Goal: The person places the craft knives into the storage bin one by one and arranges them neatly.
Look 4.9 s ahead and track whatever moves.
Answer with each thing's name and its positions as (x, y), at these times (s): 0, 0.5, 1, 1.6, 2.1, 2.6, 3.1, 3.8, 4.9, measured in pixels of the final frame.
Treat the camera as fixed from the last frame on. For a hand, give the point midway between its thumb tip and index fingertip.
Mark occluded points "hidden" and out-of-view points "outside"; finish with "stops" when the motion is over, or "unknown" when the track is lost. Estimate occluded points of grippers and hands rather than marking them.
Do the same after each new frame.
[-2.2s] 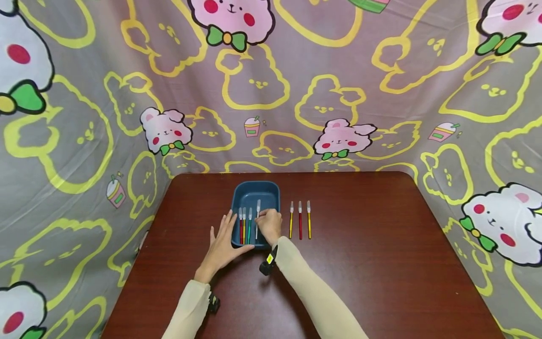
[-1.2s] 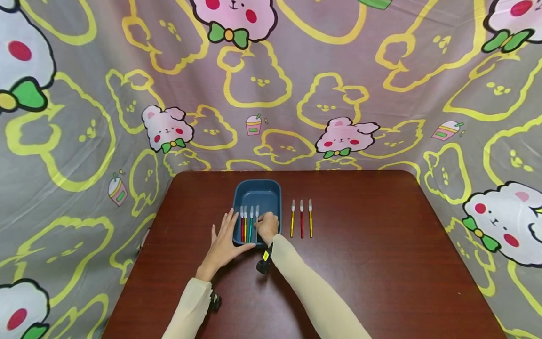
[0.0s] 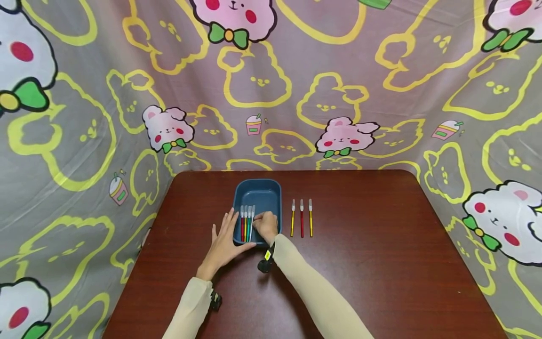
yellow craft knife: (311, 218) (311, 218) (311, 218) (311, 218) (311, 218) (311, 218) (310, 218) (311, 217) (298, 208)
right hand: (253, 222) (256, 210) (270, 207) (292, 208) (306, 211) (310, 217) (309, 217) (309, 218) (297, 207)

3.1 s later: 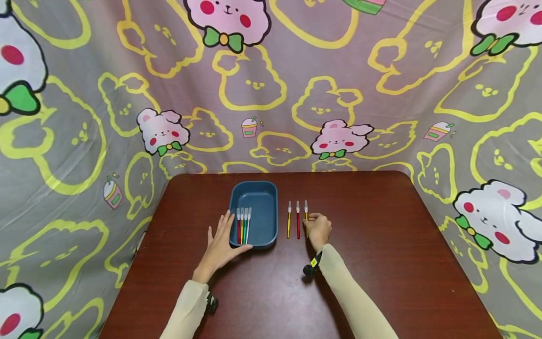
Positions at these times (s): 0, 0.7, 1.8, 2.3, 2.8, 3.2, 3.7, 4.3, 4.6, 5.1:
yellow craft knife: (307, 219) (307, 219) (294, 210) (282, 208) (272, 210) (266, 212) (260, 216) (255, 222) stops
right hand: (305, 219) (306, 220) (293, 209) (281, 209) (270, 210) (265, 211) (259, 216) (254, 221) (252, 224) (252, 226)

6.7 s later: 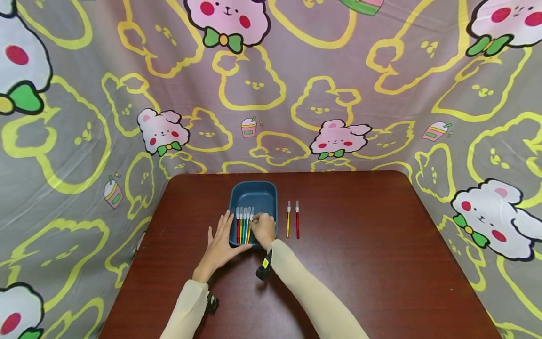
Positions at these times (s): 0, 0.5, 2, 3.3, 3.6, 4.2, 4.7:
red craft knife: (297, 219) (297, 219) (297, 219) (298, 218) (299, 218) (290, 207) (277, 207)
right hand: (251, 221) (255, 215) (295, 215) (297, 218) (297, 217) (290, 206) (276, 206)

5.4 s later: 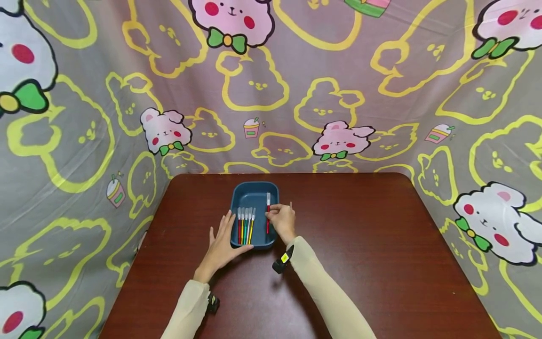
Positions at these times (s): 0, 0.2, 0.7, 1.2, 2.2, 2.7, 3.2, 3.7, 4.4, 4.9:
red craft knife: (268, 213) (266, 214) (262, 216) (259, 219) (256, 225) stops
right hand: (267, 212) (265, 212) (261, 214) (259, 218) (255, 226) (255, 224) (254, 225) (255, 220) (265, 210) (278, 207)

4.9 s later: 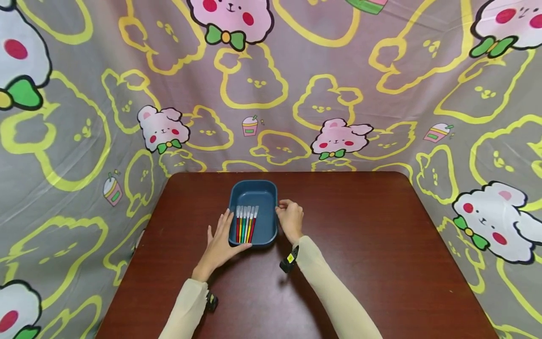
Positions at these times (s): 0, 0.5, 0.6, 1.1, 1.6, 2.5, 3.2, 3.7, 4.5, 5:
yellow craft knife: (288, 219) (288, 219) (288, 219) (288, 219) (289, 218) (289, 218) (290, 218) (291, 216) (287, 210) (279, 210)
right hand: (277, 205) (284, 206) (285, 207) (287, 214) (288, 218) (286, 219) (288, 218) (290, 218) (286, 210) (278, 210)

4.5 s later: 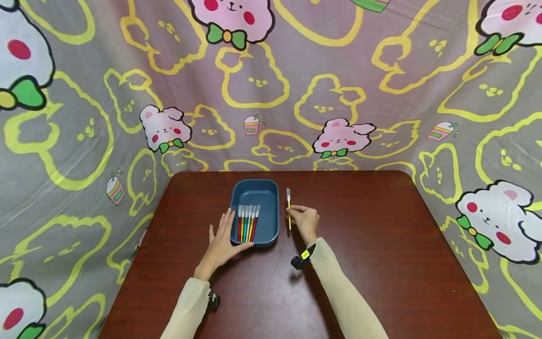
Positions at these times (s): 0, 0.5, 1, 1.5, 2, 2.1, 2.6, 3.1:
yellow craft knife: (289, 209) (280, 210) (276, 209) (266, 213) (260, 218) (260, 219) stops
right hand: (288, 209) (280, 209) (274, 209) (264, 213) (259, 218) (259, 220) (257, 224) (259, 227)

